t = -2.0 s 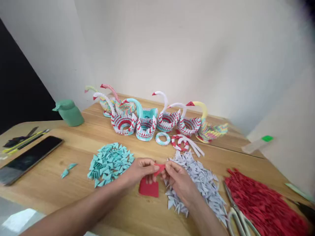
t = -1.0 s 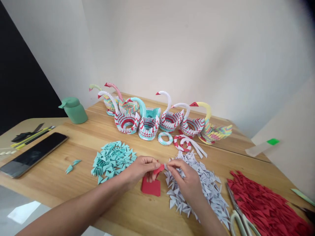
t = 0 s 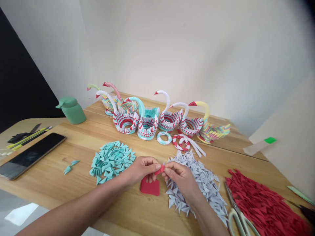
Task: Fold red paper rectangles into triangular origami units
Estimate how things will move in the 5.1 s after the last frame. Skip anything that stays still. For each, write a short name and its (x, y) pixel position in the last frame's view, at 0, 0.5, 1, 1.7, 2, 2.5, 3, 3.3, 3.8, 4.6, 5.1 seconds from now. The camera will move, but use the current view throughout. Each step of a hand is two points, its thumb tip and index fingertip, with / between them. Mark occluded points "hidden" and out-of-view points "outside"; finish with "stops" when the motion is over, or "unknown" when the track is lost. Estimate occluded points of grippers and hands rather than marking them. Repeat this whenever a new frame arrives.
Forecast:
small folded red paper: (160, 170) (160, 171) (158, 171) (161, 169) (160, 169) (162, 167) (164, 170) (164, 171) (163, 170) (164, 171) (165, 166)
left hand: (163, 165)/(158, 173) (164, 166)/(159, 173) (163, 164)/(157, 172) (161, 170)/(158, 178) (161, 171)/(159, 176) (162, 169)/(159, 176) (163, 176)/(164, 175) (164, 174)/(162, 179) (163, 172)/(160, 173) (164, 172)/(160, 173) (164, 166)/(157, 172)
right hand: (164, 168)/(162, 172) (163, 168)/(163, 173) (166, 170)/(162, 171) (166, 169)/(163, 173) (166, 167)/(165, 168) (165, 167)/(161, 161) (167, 166)/(168, 173) (166, 166)/(169, 174) (167, 165)/(168, 175) (166, 166)/(166, 177) (165, 167)/(163, 174)

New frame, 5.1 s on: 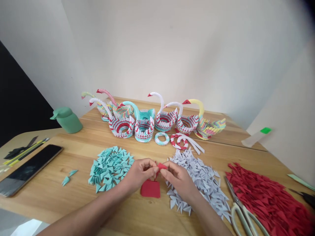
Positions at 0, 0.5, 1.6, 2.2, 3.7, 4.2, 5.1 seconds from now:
small folded red paper: (162, 167) (160, 167) (155, 161) (158, 169) stops
left hand: (161, 167)/(155, 173) (162, 171)/(156, 174) (157, 164)/(158, 168) (159, 170)/(161, 171) (161, 169)/(158, 168) stops
right hand: (162, 168)/(162, 175) (163, 166)/(162, 171) (163, 171)/(156, 159) (162, 169)/(161, 170) (165, 168)/(159, 167) (163, 171)/(155, 164) (164, 167)/(161, 164)

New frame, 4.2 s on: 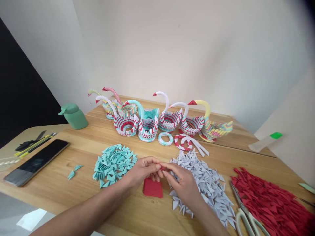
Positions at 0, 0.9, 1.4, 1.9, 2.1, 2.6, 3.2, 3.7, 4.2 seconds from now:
left hand: (162, 164)/(163, 167) (165, 167)/(162, 168) (163, 164)/(160, 168) (165, 167)/(160, 170) (165, 167)/(160, 171) (164, 166)/(161, 171) (165, 167)/(161, 171) (164, 167)/(163, 174) (165, 169)/(161, 176)
right hand: (166, 171)/(159, 164) (167, 167)/(165, 164) (168, 167)/(165, 165) (168, 168)/(164, 168) (168, 168)/(164, 169) (169, 169)/(166, 170) (169, 167)/(166, 172) (168, 167)/(167, 167) (167, 168)/(164, 164)

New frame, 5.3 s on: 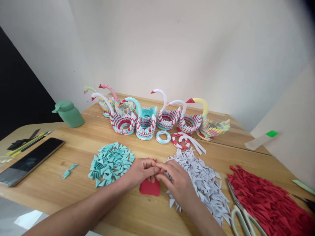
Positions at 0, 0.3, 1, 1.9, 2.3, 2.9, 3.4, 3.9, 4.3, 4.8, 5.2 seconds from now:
left hand: (162, 168)/(158, 174) (158, 175)/(159, 177) (160, 170)/(160, 178) (162, 170)/(160, 177) (163, 171)/(163, 170) (162, 167)/(163, 169) (160, 166)/(158, 172) (160, 166)/(160, 167) (161, 168)/(160, 167) (159, 165)/(160, 163) (162, 169)/(162, 163)
right hand: (159, 173)/(156, 166) (162, 169)/(160, 170) (165, 167)/(164, 174) (163, 170)/(161, 172) (164, 170)/(165, 178) (162, 169)/(161, 174) (164, 168)/(161, 171) (165, 168)/(163, 169) (163, 170)/(162, 172) (163, 169)/(159, 168) (166, 167)/(163, 160)

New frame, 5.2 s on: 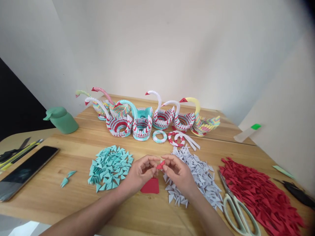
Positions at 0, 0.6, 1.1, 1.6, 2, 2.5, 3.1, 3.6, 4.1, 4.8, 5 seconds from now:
left hand: (160, 168)/(160, 162) (161, 168)/(160, 165) (158, 166)/(157, 170) (159, 165)/(157, 167) (159, 167)/(158, 158) (154, 171)/(160, 156) (155, 167)/(159, 158) (155, 166)/(158, 154) (155, 167)/(159, 157) (155, 168)/(161, 158) (158, 169)/(164, 162)
right hand: (164, 166)/(161, 159) (162, 165)/(159, 164) (160, 166)/(157, 165) (161, 164)/(157, 161) (161, 165)/(160, 164) (162, 166)/(159, 166) (161, 164)/(159, 163) (160, 166)/(157, 162) (161, 165)/(159, 165) (161, 166)/(158, 165) (162, 168)/(159, 167)

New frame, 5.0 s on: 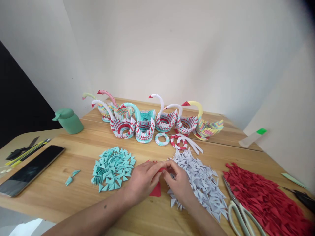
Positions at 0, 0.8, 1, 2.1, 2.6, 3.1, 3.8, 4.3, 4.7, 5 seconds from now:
left hand: (160, 171)/(166, 164) (156, 172)/(166, 160) (156, 171)/(161, 155) (159, 174)/(168, 162) (159, 170)/(164, 172) (158, 164)/(157, 171) (160, 167)/(158, 171) (160, 169)/(160, 168) (162, 168)/(160, 174) (163, 170)/(159, 170)
right hand: (164, 170)/(161, 170) (163, 170)/(161, 168) (162, 169)/(160, 167) (164, 167)/(163, 169) (165, 167)/(164, 163) (161, 169)/(157, 163) (162, 167)/(160, 168) stops

